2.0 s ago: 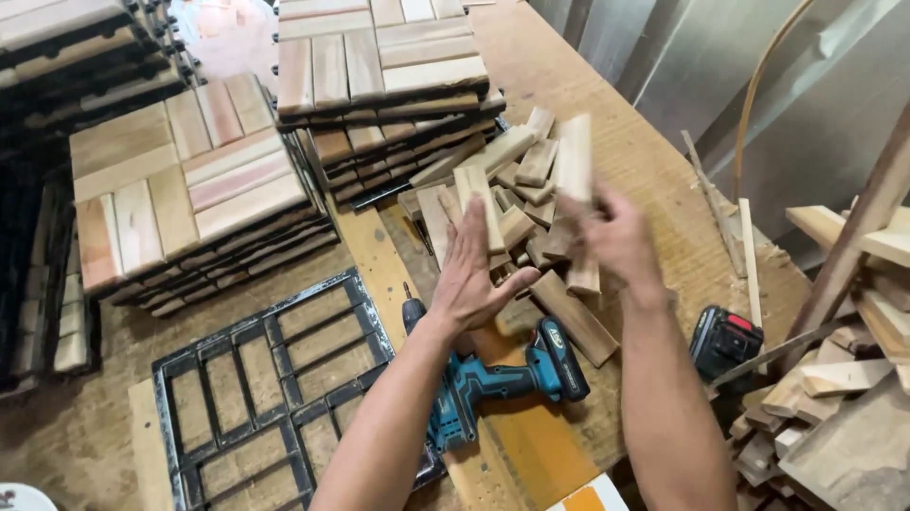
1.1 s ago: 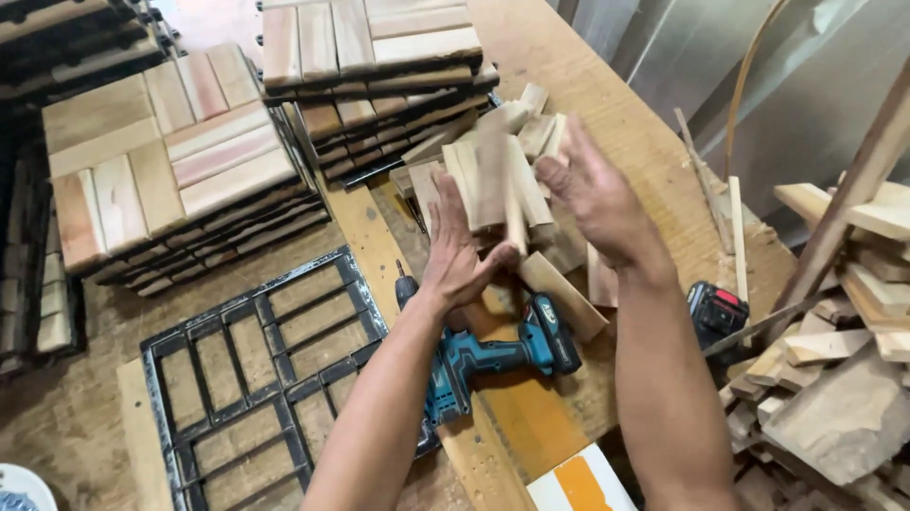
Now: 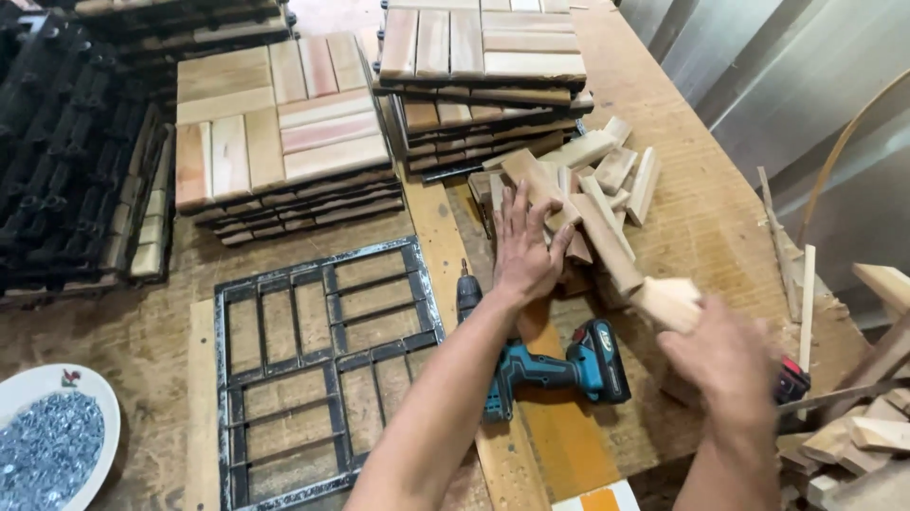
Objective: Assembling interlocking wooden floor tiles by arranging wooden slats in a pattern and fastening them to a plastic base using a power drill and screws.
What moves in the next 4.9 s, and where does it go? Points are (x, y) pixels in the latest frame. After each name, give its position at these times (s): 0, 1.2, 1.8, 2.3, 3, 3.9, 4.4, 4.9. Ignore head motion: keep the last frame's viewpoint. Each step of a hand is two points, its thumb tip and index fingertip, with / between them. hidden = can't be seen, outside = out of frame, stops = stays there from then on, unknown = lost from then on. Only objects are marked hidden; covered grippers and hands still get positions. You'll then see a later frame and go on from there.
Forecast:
tan wooden slat: (671, 305) (354, 329) (277, 316) (299, 306) hidden (317, 312) (327, 301) (326, 300)
left hand: (571, 231)/(559, 204) (298, 401)/(294, 376) (259, 340)/(244, 318) (338, 284)/(325, 253) (354, 300)/(338, 298) (331, 282)/(307, 254) (344, 292)/(318, 264) (335, 303)/(311, 270)
right hand: (672, 341)/(689, 324) (403, 325)/(425, 300) (308, 346)/(322, 308) (337, 355)/(324, 319) (317, 361)/(311, 334) (330, 358)/(321, 344) (389, 338)/(379, 312) (507, 236)/(528, 218)

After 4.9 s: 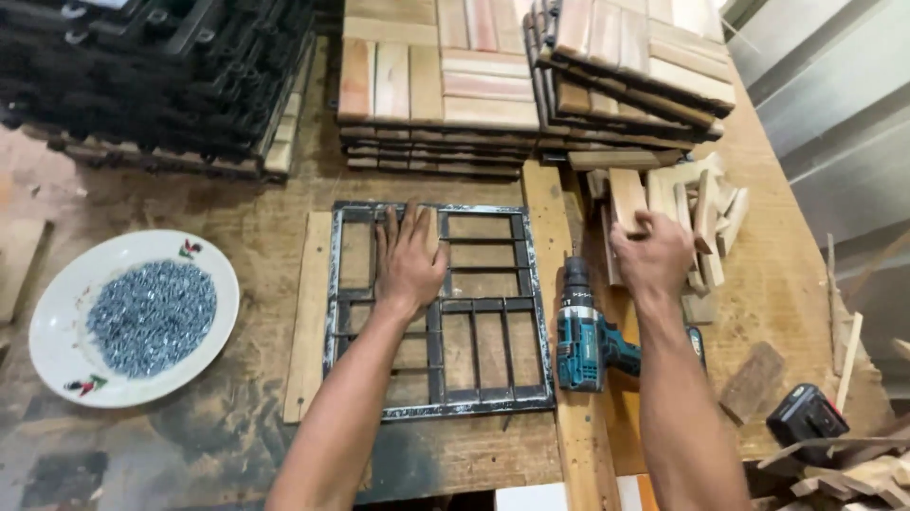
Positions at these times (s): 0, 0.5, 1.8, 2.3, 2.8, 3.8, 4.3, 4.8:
dark brown wooden slat: (630, 203) (497, 265) (477, 249) stops
medium brown wooden slat: hidden hidden hidden (613, 157) (540, 170) (479, 220) stops
pale wooden slat: hidden hidden hidden hidden hidden hidden (646, 249) (526, 252)
left hand: (446, 247)/(426, 210) (420, 233)/(418, 206) (470, 284)/(447, 226) (472, 281)/(468, 243) (476, 272)/(449, 217) (490, 264)/(473, 221) (515, 287)/(481, 224) (458, 271)/(438, 222)
right hand: (610, 230)/(633, 218) (549, 282)/(534, 282) (498, 262)/(482, 256) (578, 180)/(595, 155) (531, 171)/(528, 164) (486, 277)/(492, 229) (641, 236)/(664, 236) (561, 266)/(555, 251)

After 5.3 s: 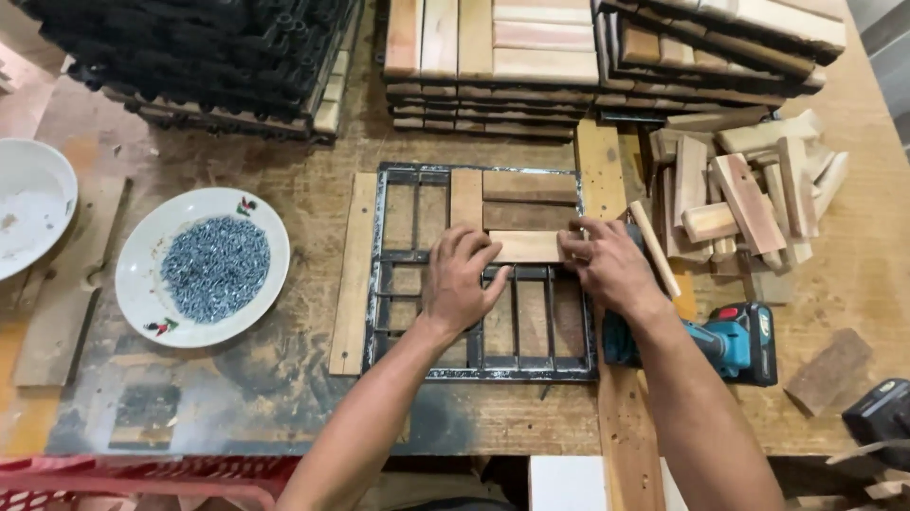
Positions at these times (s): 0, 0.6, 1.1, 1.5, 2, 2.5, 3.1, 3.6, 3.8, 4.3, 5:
pinkish brown wooden slat: (654, 248) (654, 242) (655, 236) (608, 245) (506, 319) (494, 310) (506, 318) stops
cream and pink wooden slat: (748, 203) (748, 203) (748, 203) (748, 203) (748, 203) (748, 203) (748, 203) (749, 223) (655, 280) (541, 321) (540, 317)
left hand: (508, 270)/(499, 250) (549, 296)/(538, 240) (544, 306)/(538, 239) (542, 267)/(521, 223) (488, 261)/(480, 228) (501, 298)/(492, 250) (530, 293)/(505, 248) (586, 266)/(579, 230) (584, 293)/(571, 249) (557, 360)/(524, 339) (551, 381)/(543, 302)
right hand: (573, 262)/(568, 257) (619, 237)/(616, 227) (662, 271)/(669, 279) (652, 276)/(647, 249) (480, 357)/(509, 318) (482, 372)/(486, 315) (662, 253)/(677, 228) (777, 239)/(794, 221) (726, 262)/(728, 240) (544, 297)/(560, 267) (546, 302)/(549, 283)

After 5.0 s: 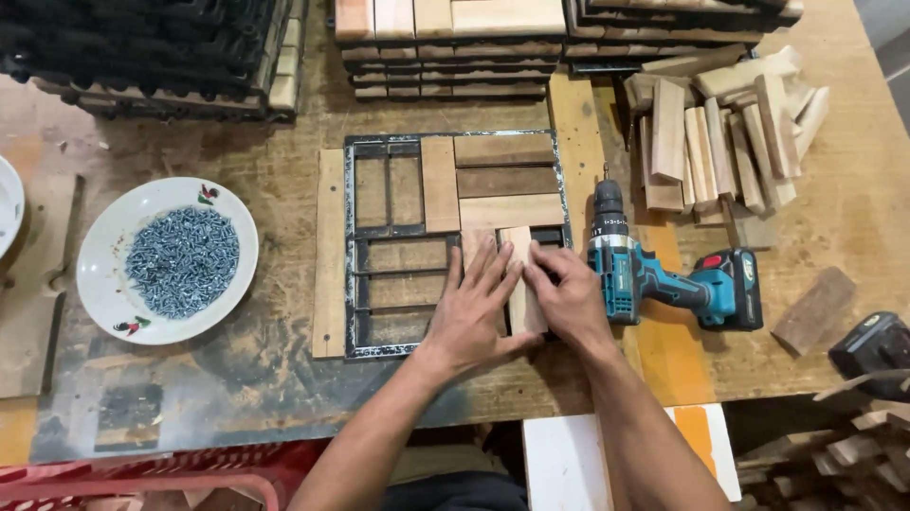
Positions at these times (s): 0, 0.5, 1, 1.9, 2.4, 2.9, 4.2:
beige wooden slat: (668, 131) (668, 131) (670, 130) (555, 279) stops
light brown wooden slat: hidden hidden hidden (660, 161) (660, 161) (666, 149) (373, 255)
left hand: (537, 343)/(523, 265) (523, 338)/(512, 254) (537, 351)/(507, 268) (550, 274)/(544, 221) (557, 281)/(553, 225) (595, 273)/(564, 218) (383, 284)/(357, 251)
right hand: (527, 265)/(529, 245) (525, 290)/(528, 248) (644, 170)/(680, 152) (542, 333)/(547, 279) (553, 328)/(552, 280) (655, 193)/(665, 195) (444, 287)/(420, 258)

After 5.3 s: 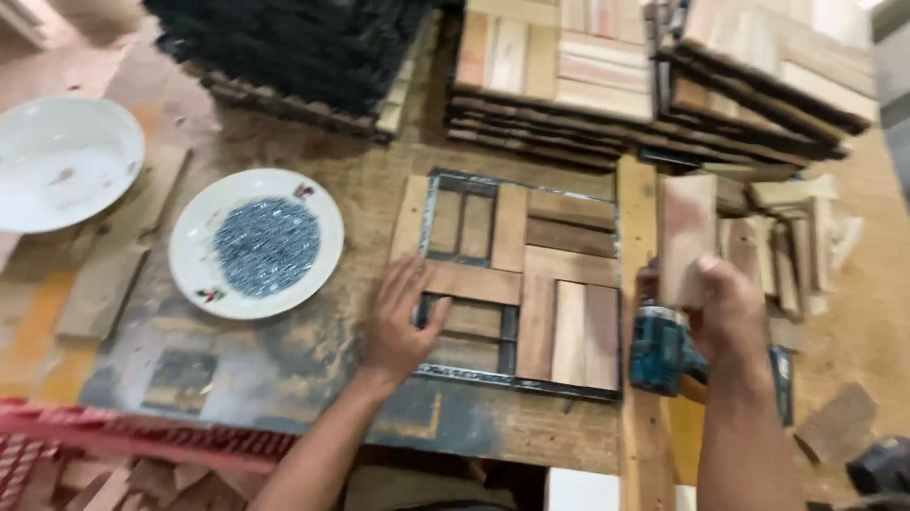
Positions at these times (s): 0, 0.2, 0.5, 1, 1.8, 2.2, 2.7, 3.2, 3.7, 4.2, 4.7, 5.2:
reddish wooden slat: (688, 241) (517, 293) (427, 333) (462, 324) (467, 311) stops
pale yellow wooden slat: hidden hidden (416, 349) (401, 334) (423, 348) (425, 359) (457, 352) (474, 350) (466, 353) stops
red-streaked wooden slat: hidden hidden hidden hidden (428, 355) (386, 346) (408, 346) (424, 331) (473, 262) (487, 215) (484, 212) (481, 221)
left hand: (444, 298)/(434, 266) (473, 324)/(459, 276) (417, 324)/(425, 321) (428, 351)/(399, 331) (430, 369)/(429, 320) (411, 340)/(427, 351) (428, 363)/(407, 338) (444, 351)/(428, 324) (478, 261)/(465, 221) (488, 228)/(479, 212) (486, 250)/(482, 229) (516, 274)/(481, 223)
right hand: (702, 266)/(685, 258) (521, 326)/(540, 307) (444, 370)/(444, 321) (478, 341)/(470, 311) (479, 332)/(479, 311) (423, 430)/(442, 344) (480, 382)/(473, 351) (488, 371)/(492, 353) (480, 300)/(484, 265) (484, 271)/(486, 238) (483, 280)/(480, 245) (678, 274)/(710, 272)

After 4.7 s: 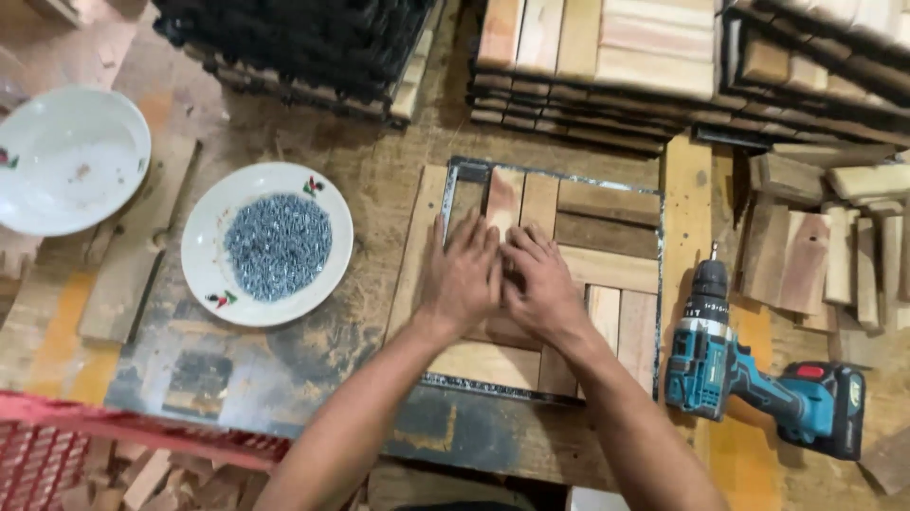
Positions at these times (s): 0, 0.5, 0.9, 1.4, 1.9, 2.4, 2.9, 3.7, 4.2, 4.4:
grey-brown wooden slat: (762, 253) (759, 241) (763, 238) (476, 211) (465, 210) (464, 214) (464, 214) (461, 198) (464, 213) (467, 210)
left hand: (503, 256)/(500, 230) (536, 282)/(499, 224) (564, 279)/(513, 204) (439, 216)/(437, 190) (467, 227)/(469, 195) (513, 218)/(480, 174) (545, 350)/(502, 270) (463, 275)/(401, 246) (458, 213)/(446, 183) (470, 200)/(452, 163)
right hand: (501, 284)/(498, 246) (725, 274)/(764, 272) (779, 258)/(763, 241) (446, 256)/(469, 205) (452, 280)/(466, 230) (622, 254)/(635, 214) (655, 250)/(676, 211) (489, 158)/(498, 106) (457, 273)/(464, 245) (454, 262)/(459, 242)

